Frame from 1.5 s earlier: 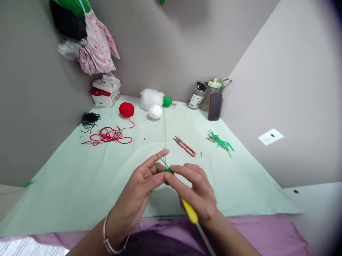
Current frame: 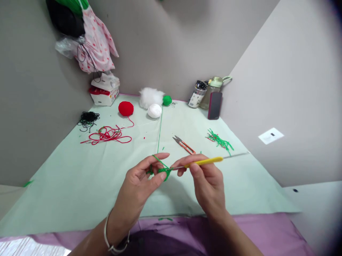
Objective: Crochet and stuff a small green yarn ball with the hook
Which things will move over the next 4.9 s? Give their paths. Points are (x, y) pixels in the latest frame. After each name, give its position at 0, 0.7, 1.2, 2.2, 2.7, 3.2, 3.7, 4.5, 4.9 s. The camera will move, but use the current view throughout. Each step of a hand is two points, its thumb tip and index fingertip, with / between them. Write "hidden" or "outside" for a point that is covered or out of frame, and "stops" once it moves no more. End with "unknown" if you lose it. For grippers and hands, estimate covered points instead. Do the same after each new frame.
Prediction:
yellow-handled crochet hook: (205, 162) (204, 171) (201, 171) (210, 168) (216, 175) (202, 158) (192, 207) (209, 177) (202, 166)
left hand: (166, 170)/(167, 155) (166, 166)/(165, 149) (170, 170)/(162, 144) (169, 167)/(166, 148) (168, 164)/(168, 150) (169, 169)/(168, 153) (169, 170)/(164, 152) (173, 171)/(170, 150) (175, 174)/(173, 154)
right hand: (190, 163)/(181, 166) (186, 168)/(177, 169) (179, 170)/(173, 170) (191, 169)/(182, 170) (191, 169)/(184, 167) (191, 159)/(181, 164) (178, 181)/(165, 177) (188, 171)/(179, 170) (187, 165)/(179, 168)

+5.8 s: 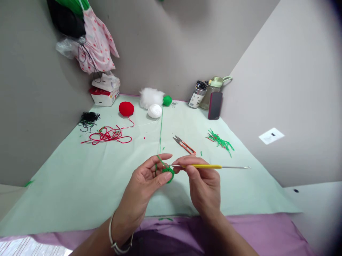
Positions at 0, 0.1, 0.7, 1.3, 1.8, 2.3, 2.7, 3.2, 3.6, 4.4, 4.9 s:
yellow-handled crochet hook: (206, 166) (205, 166) (216, 179) (214, 172) (215, 173) (216, 181) (215, 184) (212, 175) (205, 176) (215, 173) (213, 173)
small green crochet piece: (169, 174) (168, 174) (168, 173) (167, 175) (168, 176) (169, 177) (171, 178) (172, 181) (170, 179) (165, 175) (167, 177)
left hand: (174, 170)/(172, 156) (172, 169)/(170, 157) (171, 168)/(166, 165) (170, 169)/(167, 168) (171, 169)/(167, 169) (171, 170)/(167, 169) (176, 172)/(174, 167) (176, 175)/(169, 150) (174, 176)/(167, 151) (168, 169)/(163, 148) (169, 170)/(163, 146)
right hand: (186, 165)/(178, 165) (188, 165)/(180, 165) (194, 170)/(186, 168) (195, 169)/(185, 169) (195, 169)/(185, 168) (191, 174)/(182, 172) (190, 174)/(181, 172) (189, 171)/(181, 173) (184, 169)/(177, 170) (197, 171)/(187, 172) (195, 171)/(185, 173)

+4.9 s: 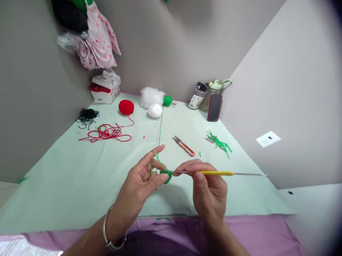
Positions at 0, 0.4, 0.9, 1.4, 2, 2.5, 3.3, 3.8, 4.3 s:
yellow-handled crochet hook: (215, 173) (215, 172) (213, 172) (212, 175) (215, 195) (207, 167) (230, 174) (245, 187) (217, 171)
small green crochet piece: (167, 176) (168, 178) (166, 176) (164, 177) (168, 175) (175, 172) (204, 212) (227, 237) (199, 198)
left hand: (170, 170)/(164, 146) (172, 173)/(159, 140) (169, 172)/(158, 139) (166, 176)/(163, 141) (173, 173)/(157, 139) (174, 169)/(160, 140) (112, 141)/(117, 135) (75, 157)/(78, 150) (73, 111)/(116, 131)
right hand: (196, 170)/(186, 172) (195, 172)/(186, 173) (195, 172)/(186, 173) (191, 174)/(181, 176) (192, 184)/(182, 181) (188, 162)/(186, 163) (225, 183)/(218, 191) (240, 202)/(238, 210) (207, 179)/(203, 181)

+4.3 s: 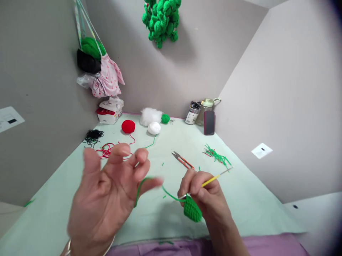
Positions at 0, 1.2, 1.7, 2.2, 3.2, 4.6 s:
yellow-handled crochet hook: (206, 183) (203, 190) (205, 177) (192, 230) (205, 191) (187, 222)
small green crochet piece: (192, 209) (176, 194) (170, 188) (167, 182) (171, 191) (170, 193)
left hand: (97, 142)/(126, 155) (179, 192)/(167, 159) (171, 181)/(166, 161) (168, 180)/(158, 157) (174, 184)/(171, 164) (175, 182)/(171, 165)
right hand: (198, 191)/(195, 193) (183, 187)/(177, 186) (195, 177)/(184, 181) (176, 198)/(164, 195) (183, 187)/(175, 188) (174, 194)/(166, 187)

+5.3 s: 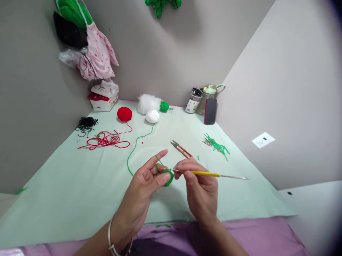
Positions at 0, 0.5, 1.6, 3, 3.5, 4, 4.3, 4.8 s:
yellow-handled crochet hook: (205, 174) (203, 173) (200, 213) (196, 211) (203, 172) (206, 177) (201, 179) (206, 169)
small green crochet piece: (169, 178) (175, 182) (167, 177) (166, 178) (172, 182) (172, 183) (171, 182) (175, 182)
left hand: (174, 170)/(167, 150) (177, 176)/(174, 156) (171, 177)/(170, 162) (175, 174)/(167, 152) (179, 178)/(177, 161) (179, 176)/(178, 169) (179, 179)/(174, 158) (172, 177)/(176, 160)
right hand: (185, 170)/(178, 170) (186, 171)/(178, 174) (178, 186)/(167, 183) (176, 183)/(167, 179) (188, 171)/(181, 174) (186, 173)/(179, 173) (177, 179)/(173, 178) (190, 169)/(185, 168)

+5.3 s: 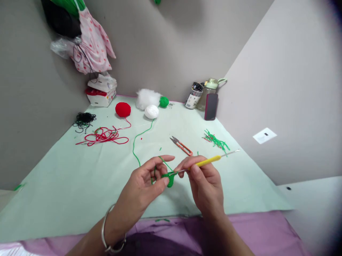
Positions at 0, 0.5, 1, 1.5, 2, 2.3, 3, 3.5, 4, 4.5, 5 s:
yellow-handled crochet hook: (206, 161) (217, 196) (189, 218) (208, 172) (202, 162) (203, 163) (205, 160) (207, 162) (213, 181) (211, 169) (210, 177)
small green crochet piece: (169, 179) (167, 174) (169, 177) (170, 176) (165, 185) (169, 181) (167, 177) (167, 176) stops
left hand: (171, 176)/(174, 159) (167, 173)/(171, 162) (175, 174)/(171, 152) (173, 171)/(172, 154) (167, 182)/(178, 162) (173, 178)/(175, 157) (173, 178)/(171, 154) (172, 177)/(170, 154) (168, 173)/(169, 157) (168, 167)/(166, 150) (169, 166)/(172, 154)
right hand: (191, 164)/(184, 169) (189, 184)/(178, 180) (176, 183)/(164, 183) (185, 170)/(178, 172) (190, 164)/(184, 169) (192, 165)/(186, 170) (193, 162)/(186, 168) (194, 163)/(186, 169) (188, 176)/(180, 176) (193, 167)/(185, 169) (185, 171)/(179, 168)

